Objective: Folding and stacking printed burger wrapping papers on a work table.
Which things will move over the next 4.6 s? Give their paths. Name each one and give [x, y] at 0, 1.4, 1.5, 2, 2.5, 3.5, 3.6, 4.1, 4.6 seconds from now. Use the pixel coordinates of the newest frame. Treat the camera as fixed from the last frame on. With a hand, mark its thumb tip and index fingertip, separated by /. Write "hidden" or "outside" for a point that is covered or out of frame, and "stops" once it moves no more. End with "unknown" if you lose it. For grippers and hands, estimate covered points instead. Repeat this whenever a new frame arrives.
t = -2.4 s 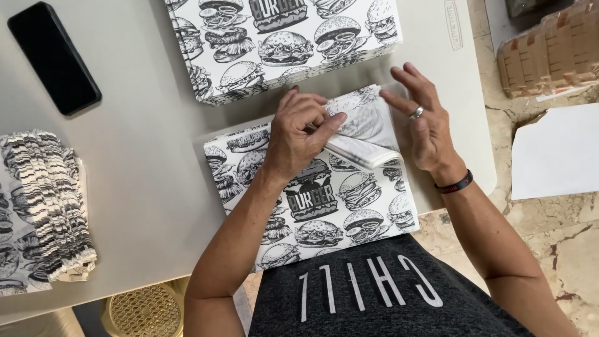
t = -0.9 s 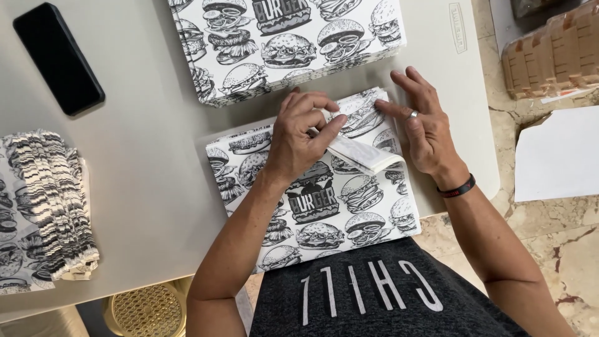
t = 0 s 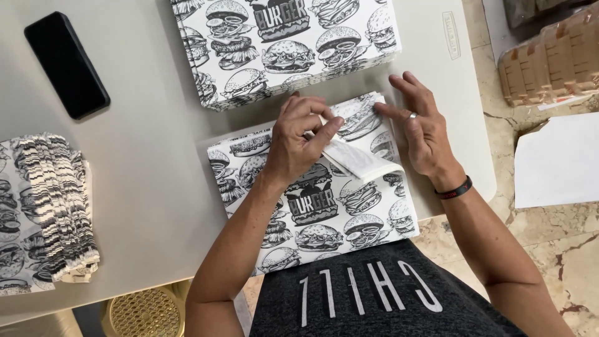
batch of burger-print wrapping papers: [313, 197] [313, 196] [312, 196] [313, 194] [314, 195] [297, 210] [297, 214] [331, 227] [279, 61]
left hand: [343, 123]/[323, 145] [344, 122]/[319, 141] [344, 123]/[320, 141] [345, 123]/[319, 141] [346, 121]/[329, 134] [208, 217]/[195, 197] [208, 223]/[215, 218] [198, 264]/[202, 259] [157, 102]/[156, 80]
right hand: [411, 119]/[376, 104] [406, 119]/[375, 105] [404, 120]/[373, 107] [399, 126]/[369, 110] [377, 171]/[381, 114] [372, 176]/[369, 172] [370, 174]/[366, 172] [458, 238]/[451, 219] [421, 18]/[426, 39]

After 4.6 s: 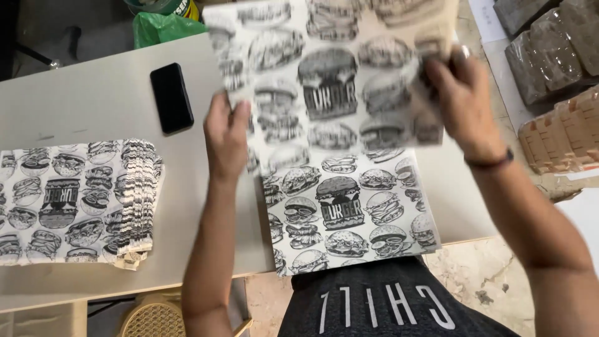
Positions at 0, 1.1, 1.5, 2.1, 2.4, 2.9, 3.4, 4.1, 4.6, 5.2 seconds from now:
batch of burger-print wrapping papers: [328, 84] [332, 63] [331, 61] [329, 63] [335, 68] stops
stack of burger-print wrapping papers: [343, 202] [343, 202] [343, 202] [343, 202] [343, 202] [342, 199] [350, 194] [344, 194] stops
left hand: [246, 103]/[247, 91] [267, 72]/[269, 66] [266, 90]/[258, 74] [265, 91]/[256, 73] [279, 131]/[272, 118] [291, 186]/[270, 167] [292, 171]/[308, 148] [382, 147]/[373, 134] [377, 137]/[375, 147] [382, 145]/[379, 144]
right hand: [426, 63]/[430, 76] [403, 37]/[389, 24] [397, 42]/[402, 32] [397, 41]/[399, 35] [428, 77]/[432, 67] [406, 172]/[413, 166] [426, 155]/[426, 138] [402, 156]/[403, 134] [424, 152]/[405, 128] [419, 150]/[394, 139]

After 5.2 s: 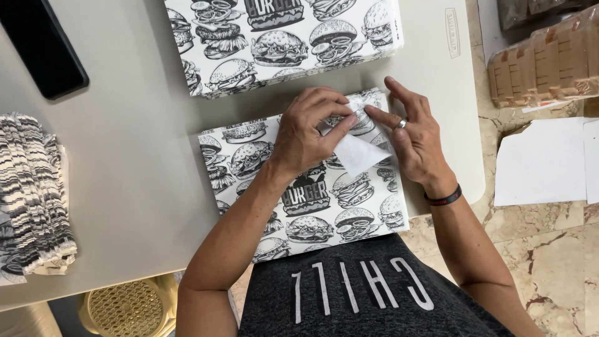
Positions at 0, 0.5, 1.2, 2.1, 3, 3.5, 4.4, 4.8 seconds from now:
left hand: [353, 119]/[349, 116] [349, 113]/[335, 132] [350, 117]/[335, 131] [352, 117]/[345, 114] [355, 120]/[342, 123] [349, 111]/[334, 135] [354, 114]/[332, 132] [357, 120]/[343, 116]
right hand: [399, 130]/[368, 109] [406, 120]/[378, 100] [422, 119]/[382, 98] [437, 119]/[393, 91] [402, 130]/[366, 111] [408, 118]/[376, 102] [405, 116]/[375, 103] [415, 124]/[375, 104]

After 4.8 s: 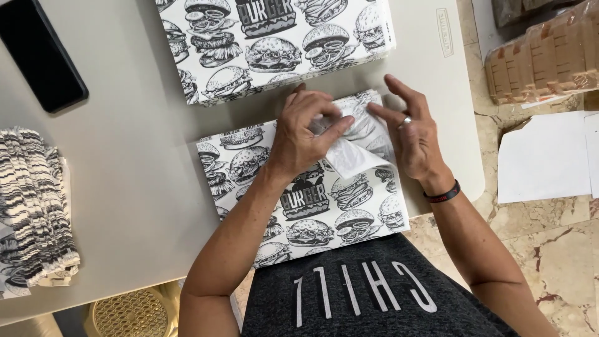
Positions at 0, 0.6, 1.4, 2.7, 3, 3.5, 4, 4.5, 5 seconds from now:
left hand: [352, 123]/[338, 120] [348, 116]/[327, 133] [347, 117]/[328, 134] [347, 117]/[332, 115] [347, 116]/[328, 135] [351, 121]/[343, 120] [346, 122]/[346, 117] [347, 123]/[347, 119] [353, 125]/[350, 123]
right hand: [409, 125]/[369, 107] [398, 122]/[366, 108] [400, 121]/[366, 106] [422, 118]/[382, 99] [404, 117]/[371, 106] [397, 125]/[364, 110] [398, 118]/[389, 86] [388, 118]/[390, 88] [377, 132]/[377, 114]

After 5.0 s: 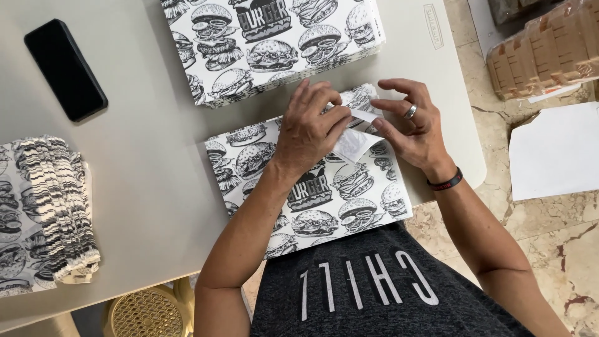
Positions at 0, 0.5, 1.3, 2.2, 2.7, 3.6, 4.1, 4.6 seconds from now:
left hand: [350, 116]/[347, 114] [349, 118]/[353, 103] [351, 121]/[345, 118] [342, 114]/[327, 126] [342, 109]/[326, 124] [343, 110]/[324, 125] [344, 112]/[327, 121] [341, 107]/[323, 125]
right hand: [372, 119]/[370, 103] [371, 123]/[373, 125] [366, 128]/[367, 131] [384, 122]/[364, 102] [385, 122]/[359, 103] [387, 118]/[361, 96] [410, 114]/[376, 87] [389, 113]/[364, 94]

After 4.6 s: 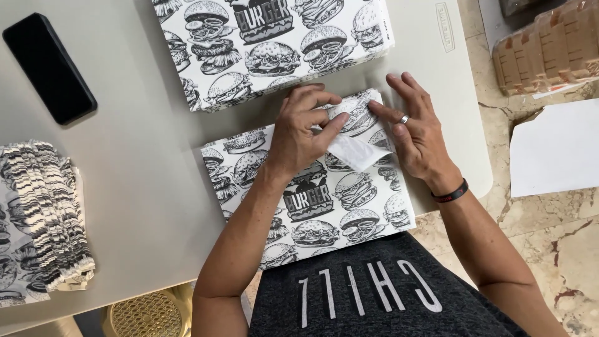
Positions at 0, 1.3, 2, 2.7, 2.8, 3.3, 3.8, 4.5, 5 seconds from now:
left hand: [345, 117]/[326, 135] [351, 126]/[331, 129] [349, 120]/[326, 136] [346, 116]/[326, 135] [347, 116]/[326, 134] [346, 119]/[328, 142] [349, 119]/[325, 137] [348, 118]/[325, 135] [350, 126]/[341, 122]
right hand: [397, 127]/[370, 104] [410, 132]/[375, 102] [393, 132]/[363, 111] [396, 127]/[368, 107] [394, 128]/[365, 108] [411, 122]/[376, 106] [392, 134]/[361, 112] [396, 128]/[365, 109] [385, 129]/[388, 105]

